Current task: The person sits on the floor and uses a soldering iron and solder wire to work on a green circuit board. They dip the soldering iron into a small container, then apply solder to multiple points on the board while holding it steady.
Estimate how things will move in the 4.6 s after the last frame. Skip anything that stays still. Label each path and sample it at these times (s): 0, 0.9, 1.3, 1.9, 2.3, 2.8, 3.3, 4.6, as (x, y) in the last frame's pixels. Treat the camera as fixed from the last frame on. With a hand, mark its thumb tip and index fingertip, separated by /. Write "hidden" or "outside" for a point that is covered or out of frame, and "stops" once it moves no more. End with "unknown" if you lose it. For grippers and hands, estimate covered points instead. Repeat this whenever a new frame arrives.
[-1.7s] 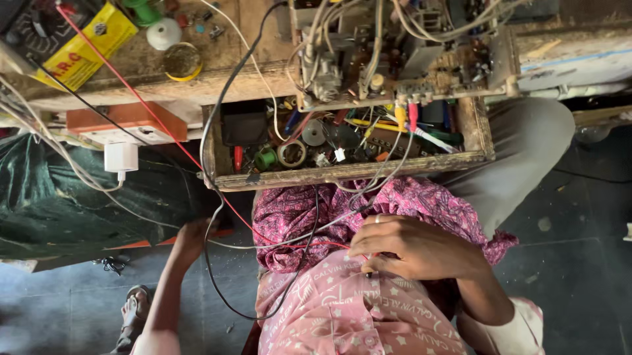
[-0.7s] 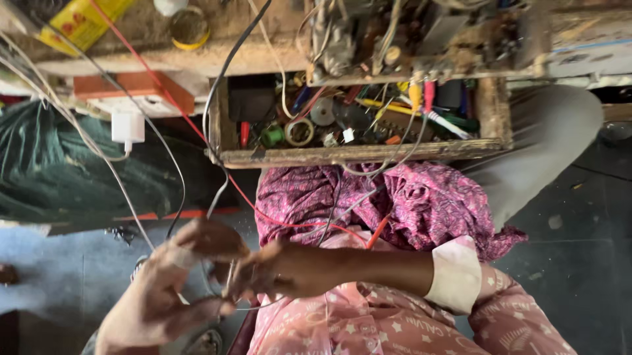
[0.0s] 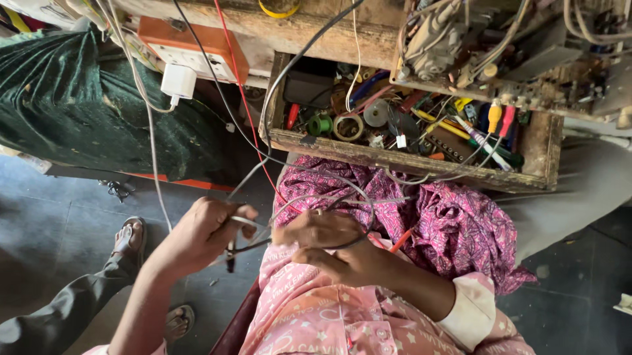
slim grey soldering iron: (232, 247) (237, 231) (246, 219) (240, 201) (175, 130) (396, 197) outside (530, 173)
small round yellow flux tin: (279, 6) (279, 6) (279, 6) (279, 6) (279, 6) (279, 6) outside (454, 145)
left hand: (247, 215)/(249, 227) (256, 182)/(235, 204) (253, 179)/(232, 199) (232, 184)/(237, 186) (188, 164)/(183, 168) (337, 251)/(353, 242) outside (461, 175)/(439, 83)
right hand: (294, 258)/(282, 234) (346, 187)/(344, 188) (358, 173)/(360, 173) (357, 171)/(360, 172) (352, 234)/(348, 210) (384, 198)/(392, 188) (594, 299)/(602, 210) (504, 162)/(504, 146)

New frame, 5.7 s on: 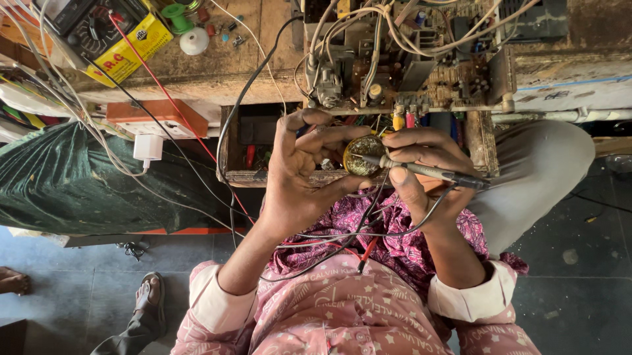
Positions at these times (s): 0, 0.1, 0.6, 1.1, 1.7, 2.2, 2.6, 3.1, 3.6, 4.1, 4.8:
slim grey soldering iron: (423, 171) (424, 168) (423, 168) (427, 169) (425, 169) (439, 173) (525, 186) (599, 143) outside (554, 103) (598, 90)
small round yellow flux tin: (364, 157) (366, 155) (366, 156) (368, 157) (369, 160) (338, 150) (210, 70) (218, 62) stops
green solder wire spool: (177, 18) (177, 18) (177, 18) (177, 18) (177, 18) (177, 18) (177, 18) (177, 18) outside (424, 87) (403, 89)
left hand: (364, 181)/(326, 119) (365, 182)/(327, 119) (363, 183)/(325, 120) (364, 184)/(327, 120) (365, 185)/(328, 122) (345, 176)/(291, 117) (234, 72)/(182, 37) (184, 18)/outside outside (446, 108)/(456, 65) (453, 102)/(472, 79)
right hand: (396, 170)/(397, 151) (398, 168)/(399, 148) (394, 169)/(398, 149) (400, 170)/(401, 150) (397, 172)/(400, 150) (420, 181)/(421, 153) (505, 191)/(539, 174) outside outside (497, 87)/(528, 78) (549, 59)/(575, 54)

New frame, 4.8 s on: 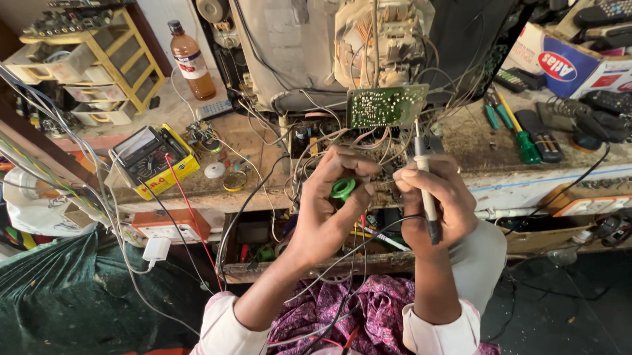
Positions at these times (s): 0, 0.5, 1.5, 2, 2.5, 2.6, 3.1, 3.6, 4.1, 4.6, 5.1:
slim grey soldering iron: (426, 183) (429, 155) (404, 162) (400, 154) (396, 153) (394, 155) (396, 154) (391, 152) (388, 153) (392, 155) (386, 154)
green solder wire spool: (343, 188) (307, 160) (317, 145) (322, 147) stops
left hand: (368, 193)/(373, 181) (335, 146)/(334, 145) (345, 136)/(341, 141) (344, 136)/(339, 142) stops
right hand: (404, 172)/(409, 169) (394, 191)/(431, 134) (401, 162)/(407, 149) (393, 158)/(401, 146) (388, 155)/(398, 140) (389, 156)/(398, 142) (391, 154)/(399, 142) (385, 156)/(392, 142) (384, 158)/(389, 143) (389, 157)/(396, 144) (384, 156)/(388, 142)

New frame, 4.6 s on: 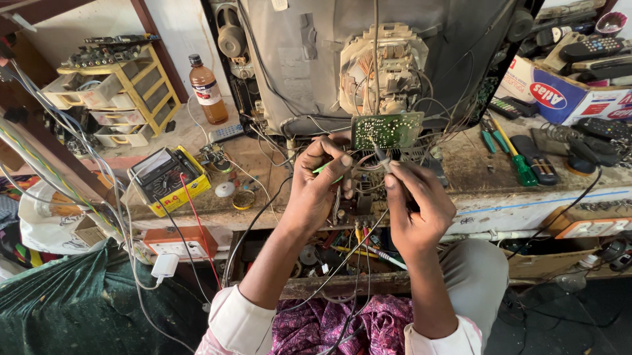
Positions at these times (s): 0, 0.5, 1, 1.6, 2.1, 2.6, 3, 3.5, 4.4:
slim grey soldering iron: (393, 175) (388, 174) (390, 170) (396, 169) (394, 170) (398, 171) (399, 167) (395, 168) (409, 170)

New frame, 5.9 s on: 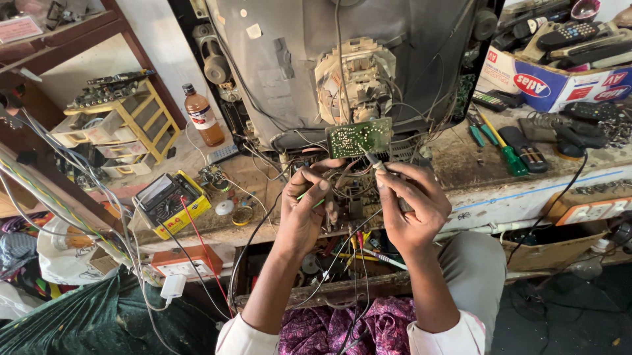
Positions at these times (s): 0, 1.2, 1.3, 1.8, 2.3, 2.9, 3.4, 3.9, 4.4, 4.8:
slim grey soldering iron: (387, 177) (377, 178) (377, 178) (383, 176) (377, 175) (372, 180) (372, 177) (420, 257) stops
green solder wire spool: (308, 198) (308, 216) (308, 216) (307, 215) (305, 216) (304, 216) (302, 215) (276, 228) (286, 218) (302, 193)
large black-handled soldering iron: (571, 130) (571, 130) (571, 130) (571, 130) (571, 130) (571, 130) (571, 130) (575, 136) (579, 141) (582, 144)
left hand: (323, 183)/(319, 188) (323, 200)/(320, 205) (322, 200)/(321, 205) (321, 199)/(320, 205) (318, 199)/(317, 205) (318, 200)/(316, 204) (317, 200)/(315, 205) (285, 210)/(284, 216) (297, 202)/(295, 206) (326, 184)/(325, 187)
right hand: (382, 178)/(382, 169) (371, 179)/(371, 170) (370, 179)/(371, 170) (378, 176)/(378, 165) (374, 177)/(374, 168) (365, 184)/(366, 175) (366, 177)/(368, 166) (419, 255)/(415, 247) (551, 153)/(549, 149) (593, 115)/(617, 123)

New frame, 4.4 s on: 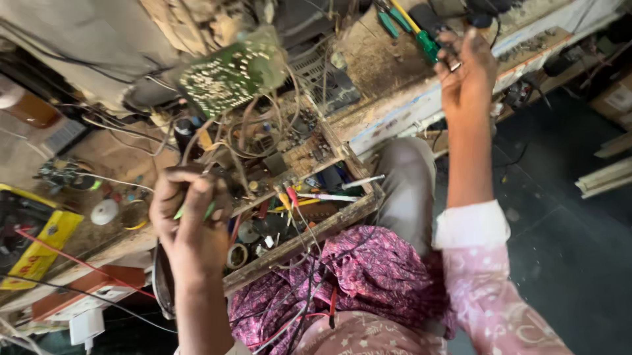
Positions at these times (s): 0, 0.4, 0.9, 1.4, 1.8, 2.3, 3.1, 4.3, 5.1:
green solder wire spool: (195, 209) (203, 170) (197, 162) (194, 160) (184, 169) (187, 169) (196, 148) (195, 144) (191, 142)
large black-handled soldering iron: (505, 8) (500, 10) (514, 5) (533, 0) (569, 8) (506, 67) (403, 88) (375, 105) (368, 116)
left hand: (200, 183)/(201, 188) (231, 147)/(231, 150) (224, 141)/(223, 142) (227, 136)/(220, 142) (215, 143)/(207, 147) (216, 145)/(207, 149) (226, 123)/(220, 123) (224, 121)/(217, 123) (222, 119)/(214, 121)
right hand: (475, 29)/(470, 24) outside outside outside outside/(602, 8) (551, 72)/(529, 68) (451, 111)/(443, 94) (412, 132)/(412, 109) (407, 150)/(407, 122)

